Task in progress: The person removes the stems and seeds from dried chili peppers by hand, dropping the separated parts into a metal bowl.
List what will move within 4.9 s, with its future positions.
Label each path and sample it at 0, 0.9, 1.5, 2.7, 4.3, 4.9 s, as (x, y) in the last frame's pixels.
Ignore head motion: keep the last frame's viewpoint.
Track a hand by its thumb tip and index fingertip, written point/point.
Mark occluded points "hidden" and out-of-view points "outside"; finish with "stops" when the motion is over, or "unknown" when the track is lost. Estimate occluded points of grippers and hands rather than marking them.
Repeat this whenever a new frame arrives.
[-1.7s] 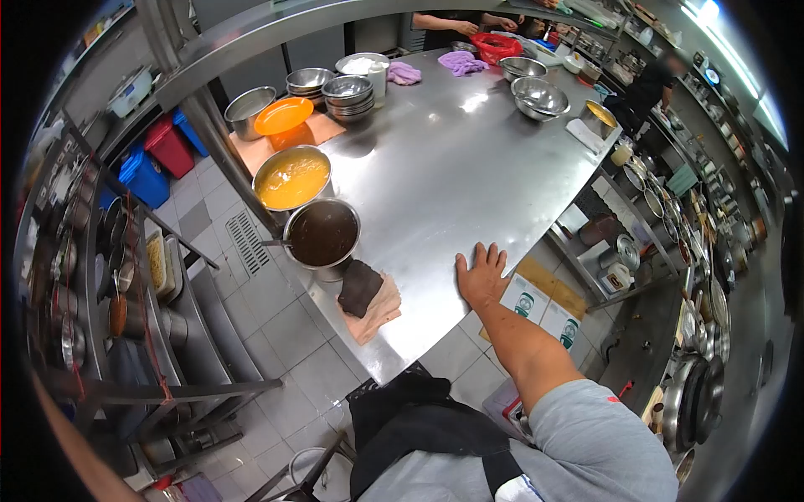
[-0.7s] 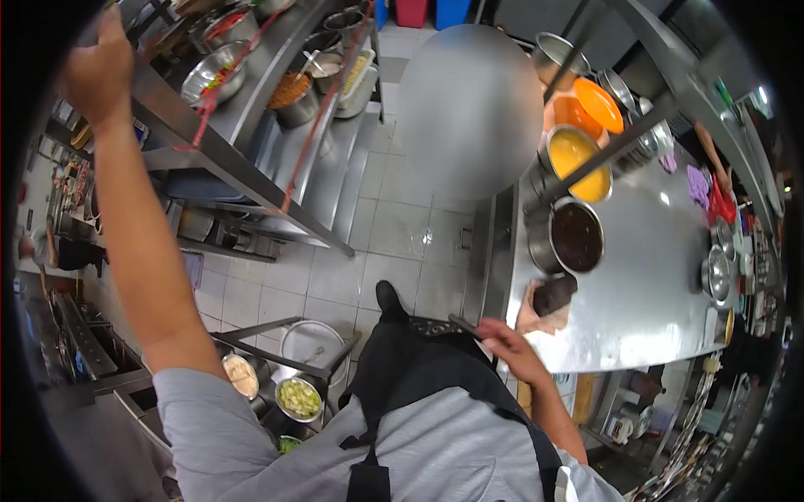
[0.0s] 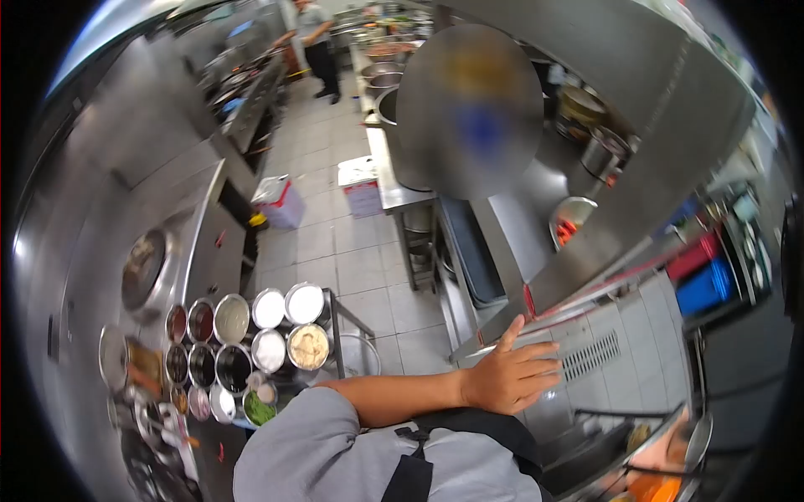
left hand: (537, 381)/(555, 371) (547, 363)/(538, 352) (621, 314)/(616, 312) (705, 330)/(702, 330) (693, 477)/(693, 477) (676, 501)/outside
right hand: (497, 401)/(491, 403) (581, 362)/(577, 368) (629, 358)/(625, 363) (701, 395)/(694, 398) unknown

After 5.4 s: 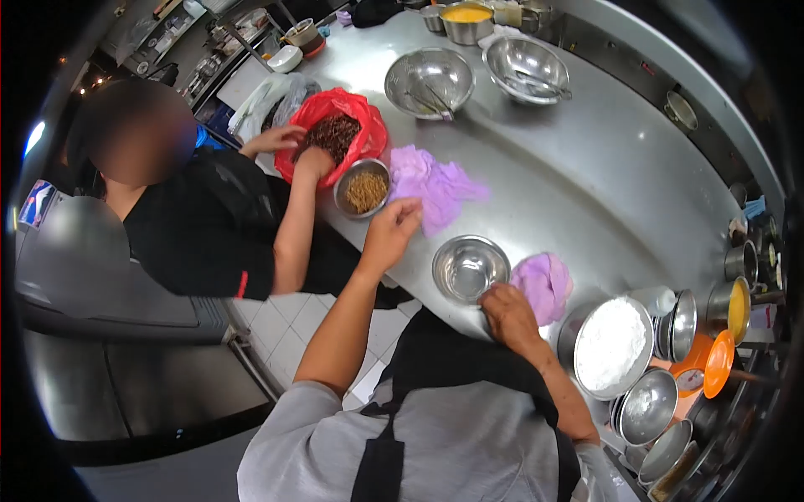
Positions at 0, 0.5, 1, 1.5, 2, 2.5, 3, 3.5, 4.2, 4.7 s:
handful of dried chilies: hidden hidden hidden hidden (323, 126) (457, 263) (439, 271) (432, 274) hidden hidden
left hand: (417, 212)/(416, 203) (350, 118)/(345, 119) (355, 126)/(349, 124) (314, 119)/(318, 116) (313, 118)/(319, 113) (468, 247)/(473, 246) (457, 266)/(461, 265) (455, 257)/(458, 256) (465, 276)/(465, 279) (465, 274)/(462, 275)
right hand: (489, 310)/(484, 301) (475, 305)/(496, 277) (479, 306)/(499, 277) (478, 305)/(495, 279) (477, 306)/(494, 279) (506, 272)/(520, 249) (497, 246)/(493, 244) (465, 256)/(465, 250) (472, 272)/(476, 265) (469, 273)/(472, 272)

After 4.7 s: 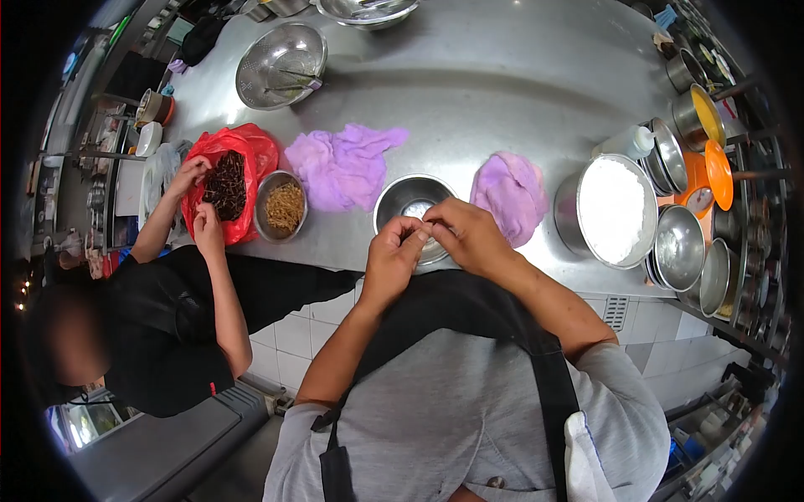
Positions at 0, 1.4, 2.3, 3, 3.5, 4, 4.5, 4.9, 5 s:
loose lavender cloth: (342, 166) (342, 166) (342, 166) (342, 166) (342, 166) (340, 166) (358, 146) (438, 113) (435, 114)
handful of dried chilies: hidden (412, 267) (411, 219) (394, 232) (372, 256) (365, 267) (363, 258) (361, 249) (361, 241)
left hand: (425, 229)/(424, 230) (433, 243)/(436, 219) (403, 224)/(405, 224) (410, 227)/(409, 223) (379, 230)/(383, 223) (370, 240)/(373, 232) (345, 258)/(348, 251) (353, 225)/(365, 221) (353, 220)/(366, 217)
right hand: (429, 227)/(431, 223) (424, 233)/(421, 236) (424, 208)/(424, 208) (412, 218)/(420, 230) (471, 228)/(469, 243) (374, 143)/(371, 126) (397, 125)/(400, 122) (463, 117)/(464, 105) (442, 134)/(443, 116)

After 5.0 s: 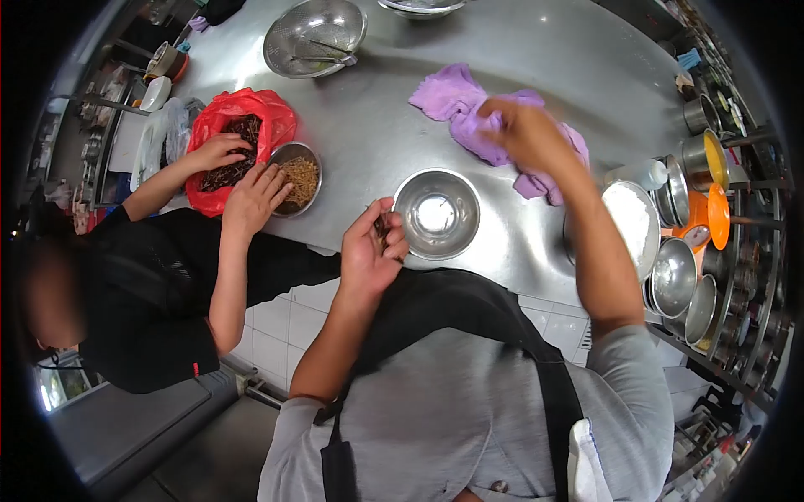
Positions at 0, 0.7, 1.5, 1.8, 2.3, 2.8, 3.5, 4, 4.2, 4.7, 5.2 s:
handful of dried chilies: (381, 227) (409, 215) (442, 217) (454, 217) (435, 230) (458, 222) (460, 218) (465, 229) (503, 207) (449, 211) (452, 222)
left hand: (376, 204)/(390, 203) (385, 184)/(396, 184) (442, 214)/(444, 221) (444, 227)/(442, 224) (452, 236)/(437, 197) (452, 239)/(451, 237) (448, 229)/(447, 228) (460, 240)/(459, 236) (449, 241)/(444, 219) (455, 232)/(453, 205) (451, 231)/(448, 238)
right hand: (483, 133)/(486, 117) (431, 246)/(438, 248) (446, 216)/(441, 205) (458, 202)/(462, 220) (440, 220)/(436, 224) (443, 229)/(436, 221) (483, 202)/(481, 207) (454, 200)/(456, 224) (501, 183)/(496, 194) (462, 196)/(460, 199) (449, 204)/(460, 219)

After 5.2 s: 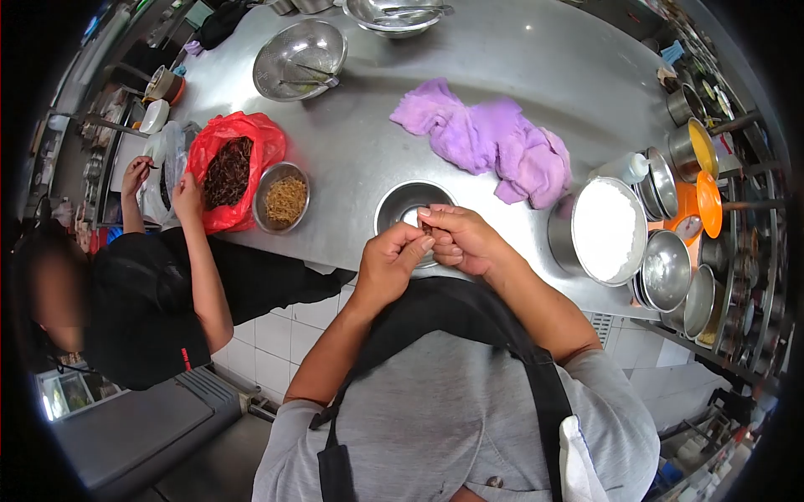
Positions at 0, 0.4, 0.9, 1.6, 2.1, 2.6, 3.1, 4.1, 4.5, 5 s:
handful of dried chilies: (427, 228) (484, 212) (442, 229) (440, 233) (448, 221) (444, 216) (444, 221) (443, 233) (450, 215) (458, 195)
left hand: (427, 237)/(425, 244) (399, 209)/(414, 232) (389, 194)/(423, 204) (402, 208)/(410, 201) (401, 214)/(402, 212) (424, 229)/(423, 224) (422, 239)/(418, 234) (412, 225)/(421, 229) (414, 229)/(420, 229) (386, 216)/(383, 209)
right hand: (424, 211)/(435, 225) (484, 186)/(477, 195) (420, 233)/(419, 233) (417, 244)/(417, 231) (429, 231)/(432, 216) (425, 212)/(429, 214) (426, 219)/(434, 225) (429, 230)/(423, 219) (444, 206)/(433, 217) (454, 164)/(448, 180)

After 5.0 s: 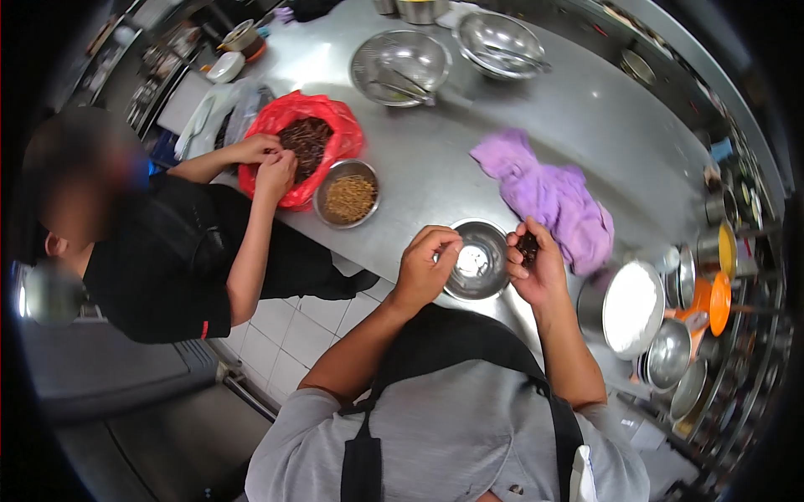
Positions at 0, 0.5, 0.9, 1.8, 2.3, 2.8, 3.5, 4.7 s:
handful of dried chilies: (528, 247) (349, 163) hidden hidden hidden hidden hidden hidden
handful of dried chilies: hidden hidden hidden (301, 106) (441, 175) (510, 228) (464, 260) hidden
left hand: (460, 247)/(460, 240) (407, 246)/(401, 240) (402, 253)/(398, 241) (405, 252)/(401, 241) (377, 193)/(413, 176) (495, 197)/(525, 197) (457, 219)/(474, 237) (382, 229)/(382, 239)
right hand: (532, 219)/(523, 232) (342, 134)/(338, 149) (266, 116)/(274, 111) (295, 111)/(291, 105) (438, 179)/(431, 164) (516, 233)/(516, 213) (489, 249)/(484, 237) (489, 258)/(486, 243)

